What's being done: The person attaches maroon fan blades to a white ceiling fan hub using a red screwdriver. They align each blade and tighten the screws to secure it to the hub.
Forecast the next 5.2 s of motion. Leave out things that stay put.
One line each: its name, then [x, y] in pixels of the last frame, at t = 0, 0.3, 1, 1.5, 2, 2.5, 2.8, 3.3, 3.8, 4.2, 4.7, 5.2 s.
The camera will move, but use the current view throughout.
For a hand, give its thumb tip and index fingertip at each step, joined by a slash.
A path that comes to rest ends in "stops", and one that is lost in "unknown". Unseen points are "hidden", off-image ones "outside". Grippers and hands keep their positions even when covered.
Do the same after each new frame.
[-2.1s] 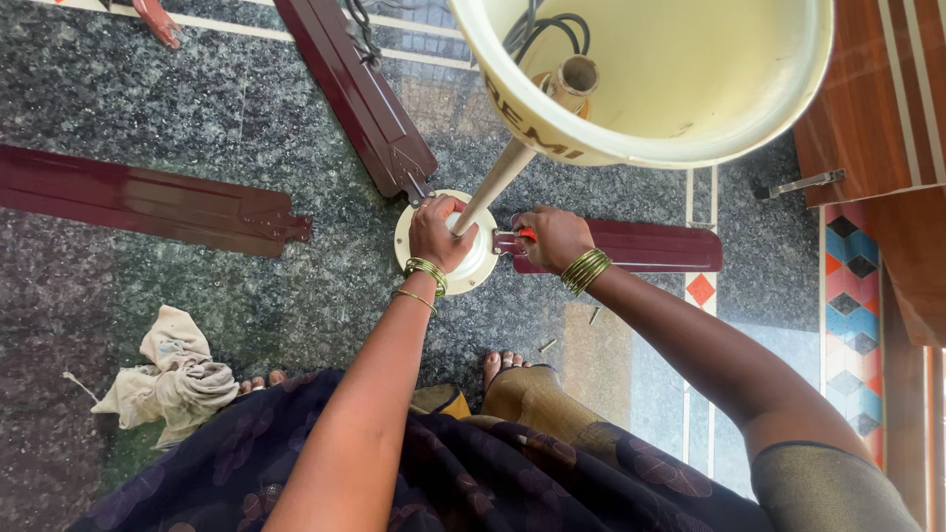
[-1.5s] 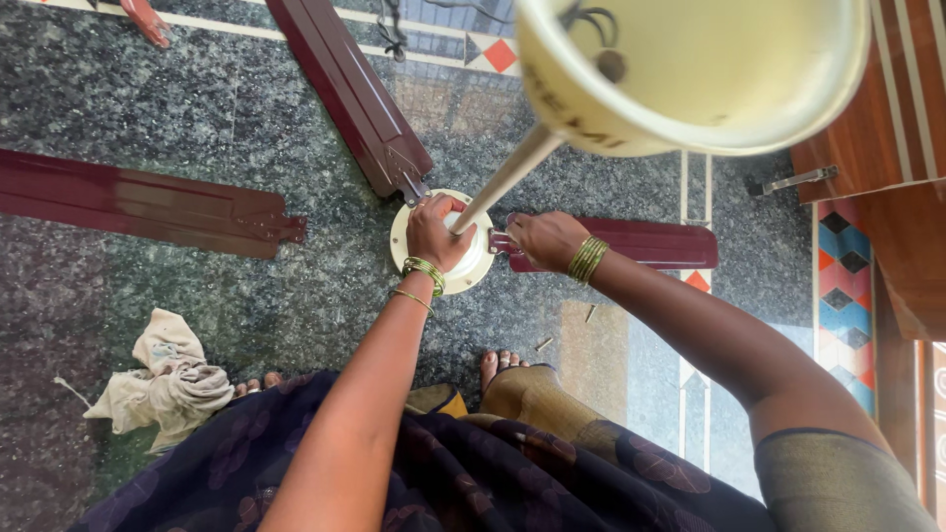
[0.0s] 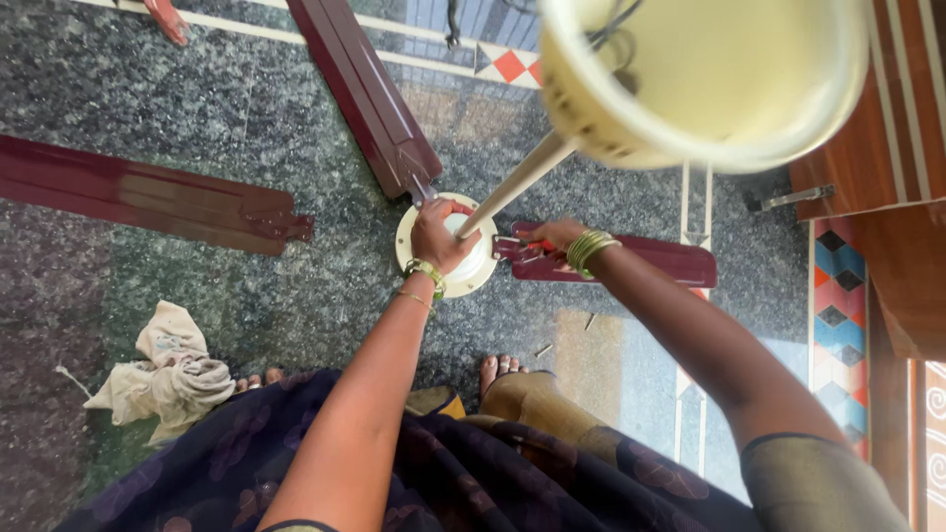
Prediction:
red screwdriver: [541, 245] [520, 250] [526, 246] [517, 243] [523, 239] [526, 245] [519, 245] [511, 248] [513, 248] [517, 257] [534, 264] [530, 265]
right hand: [520, 235]/[528, 253] [509, 255]/[520, 244] [519, 253]/[524, 240] [520, 244]/[523, 237] [520, 248]/[520, 247] [514, 258]/[519, 245] [520, 249]/[533, 249] [513, 251]/[522, 245] [516, 249]/[524, 258] [505, 254]/[512, 262] [538, 273]/[528, 252] [522, 273]/[526, 261]

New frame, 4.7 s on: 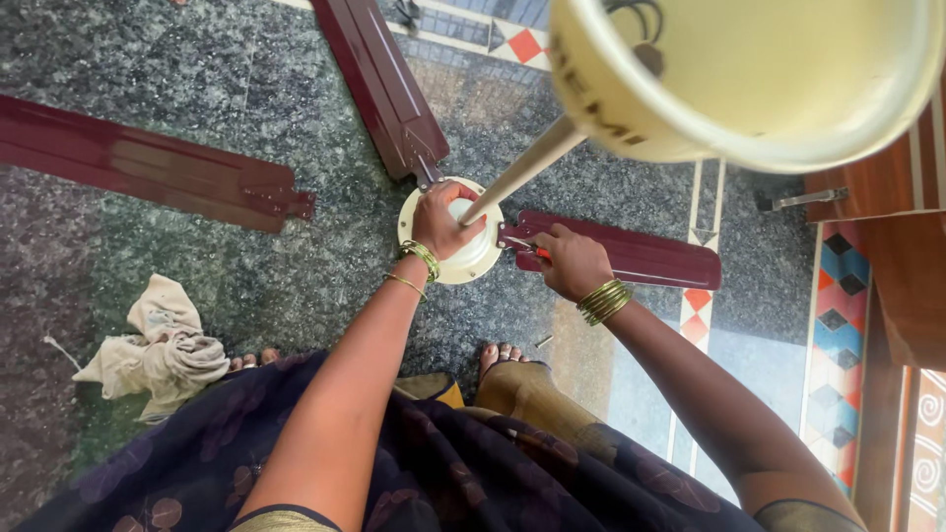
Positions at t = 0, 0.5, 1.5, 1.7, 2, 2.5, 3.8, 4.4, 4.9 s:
red screwdriver: [540, 253] [535, 254] [522, 250] stops
right hand: [543, 262]/[534, 241] [527, 262]/[531, 250] [514, 260]/[528, 234] [526, 258]/[531, 239] [536, 254]/[535, 248] [516, 239]/[534, 242] [534, 260]/[534, 237] [514, 247]/[550, 251] [529, 245]/[535, 246]

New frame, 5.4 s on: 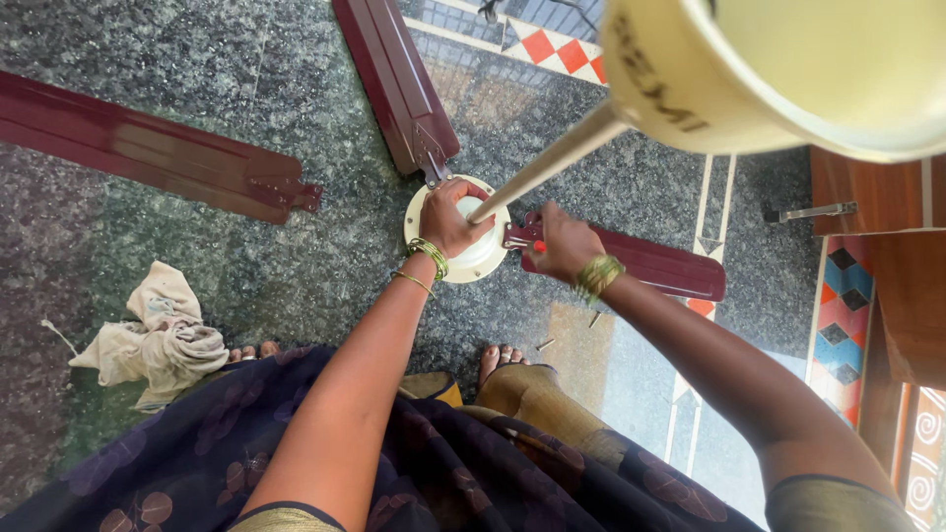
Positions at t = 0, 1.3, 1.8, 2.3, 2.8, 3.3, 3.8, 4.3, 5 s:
right hand: [528, 248]/[540, 225] [544, 251]/[547, 256] [533, 256]/[547, 261] [530, 255]/[543, 258] [529, 257]/[545, 265] [537, 247]/[552, 253] [526, 253]/[538, 265] [537, 254]/[540, 243] [550, 270]/[542, 246]

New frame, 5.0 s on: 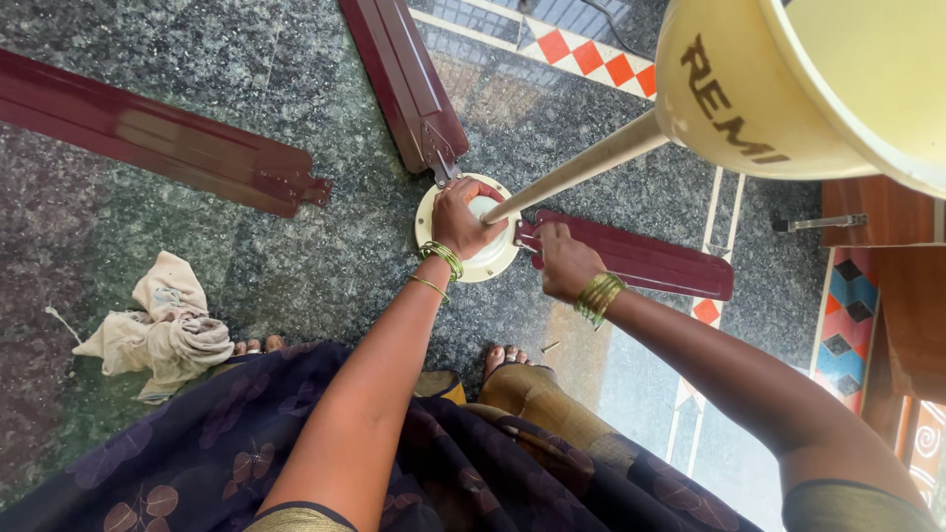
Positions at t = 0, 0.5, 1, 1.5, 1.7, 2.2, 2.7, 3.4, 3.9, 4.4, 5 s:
right hand: [555, 270]/[547, 246] [541, 255]/[552, 260] [539, 248]/[553, 264] [540, 258]/[547, 248] [540, 252]/[554, 262] [547, 261]/[549, 250] [551, 266]/[550, 253] [551, 264]/[551, 253] [556, 256]/[556, 254] [531, 245]/[544, 262] [542, 258]/[541, 243]

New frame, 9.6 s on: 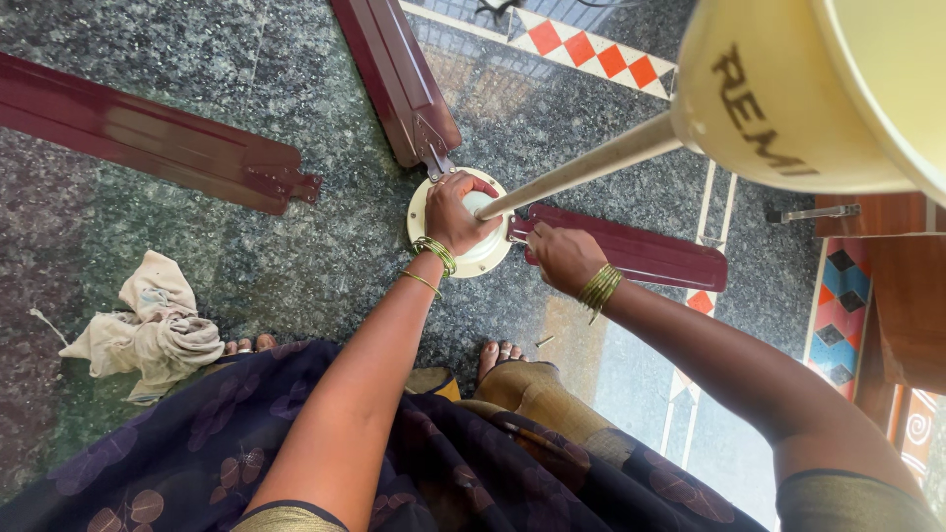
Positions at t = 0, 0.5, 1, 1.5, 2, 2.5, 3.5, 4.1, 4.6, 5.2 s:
left hand: [501, 213]/[490, 201] [496, 211]/[483, 201] [497, 214]/[485, 201] [496, 215]/[484, 204] [496, 216]/[483, 204] [489, 229]/[421, 172] [503, 189]/[479, 215] [514, 200]/[491, 217] [512, 210]/[507, 218] [512, 198]/[495, 216]
right hand: [537, 246]/[540, 239] [519, 251]/[538, 233] [523, 242]/[531, 247] [531, 259]/[530, 242] [520, 243]/[525, 259] [527, 248]/[528, 243] [515, 242]/[512, 249] [522, 245]/[532, 250] [521, 245]/[527, 259] [533, 233]/[525, 219]

